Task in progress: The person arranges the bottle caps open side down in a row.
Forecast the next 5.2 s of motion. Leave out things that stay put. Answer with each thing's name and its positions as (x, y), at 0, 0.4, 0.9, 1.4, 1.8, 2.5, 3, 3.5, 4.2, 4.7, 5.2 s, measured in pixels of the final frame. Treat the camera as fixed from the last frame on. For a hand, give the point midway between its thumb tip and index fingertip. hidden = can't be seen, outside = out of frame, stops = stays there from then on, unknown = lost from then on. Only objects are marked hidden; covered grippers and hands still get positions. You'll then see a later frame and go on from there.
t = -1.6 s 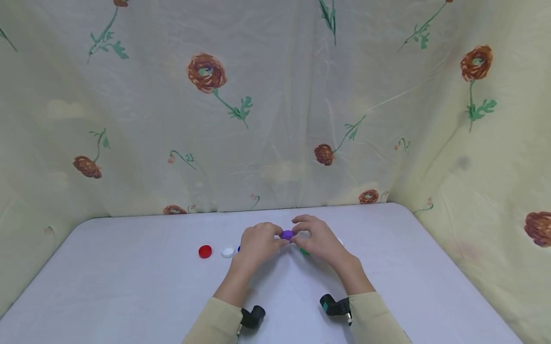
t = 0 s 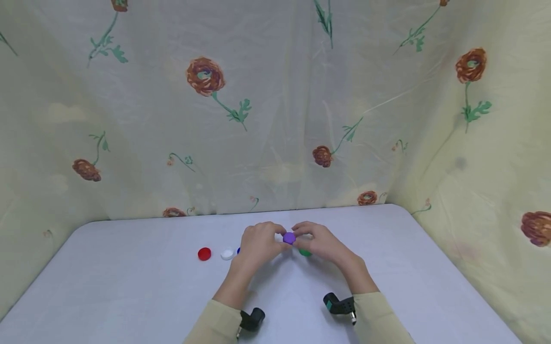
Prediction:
purple bottle cap: (289, 238) (289, 239) (290, 240) (291, 244) (291, 248) stops
left hand: (294, 235) (294, 236) (293, 238) (293, 242) (293, 245) (293, 247) (289, 245) (278, 243) (274, 243) stops
right hand: (297, 235) (296, 235) (296, 237) (299, 240) (299, 243) (300, 245) (297, 244) (292, 241) (283, 241) (280, 244) (281, 239)

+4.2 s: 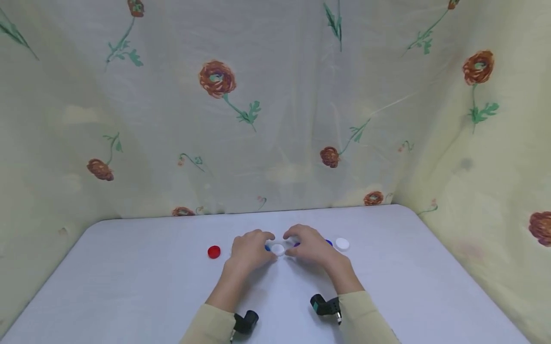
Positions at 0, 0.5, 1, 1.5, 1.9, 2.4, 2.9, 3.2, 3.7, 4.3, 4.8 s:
white bottle cap: (278, 249) (278, 249) (281, 244) (282, 241) (282, 237) stops

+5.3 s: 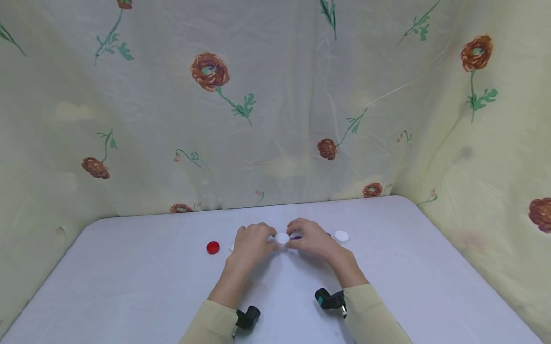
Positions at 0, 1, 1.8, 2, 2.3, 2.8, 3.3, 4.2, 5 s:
light blue bottle cap: (263, 247) (263, 247) (263, 247) (263, 247) (263, 247) (264, 244) (266, 237) stops
left hand: (284, 237) (284, 241) (271, 238) (266, 239) (266, 239) (268, 238) (270, 233) stops
right hand: (292, 236) (292, 239) (279, 238) (276, 238) (274, 239) (273, 238) (273, 232) stops

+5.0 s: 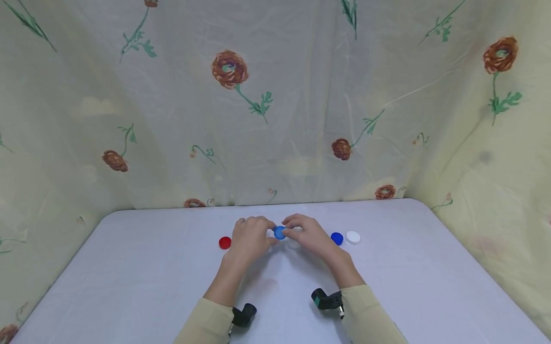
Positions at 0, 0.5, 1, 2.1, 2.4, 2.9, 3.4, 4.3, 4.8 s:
left hand: (284, 230) (287, 228) (286, 230) (282, 235) (282, 237) (282, 239) (277, 237) (265, 238) (267, 236)
right hand: (288, 228) (289, 226) (288, 228) (287, 233) (287, 236) (288, 237) (284, 236) (271, 237) (272, 234)

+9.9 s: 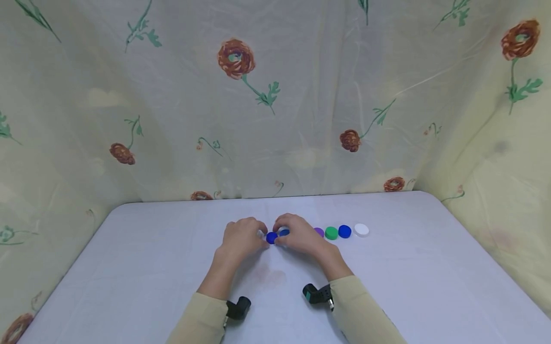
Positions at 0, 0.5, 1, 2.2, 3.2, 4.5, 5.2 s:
left hand: (275, 234) (268, 231) (259, 230) (262, 231) (265, 227) stops
right hand: (280, 231) (277, 230) (272, 230) (264, 233) (267, 226) (269, 224) (271, 226)

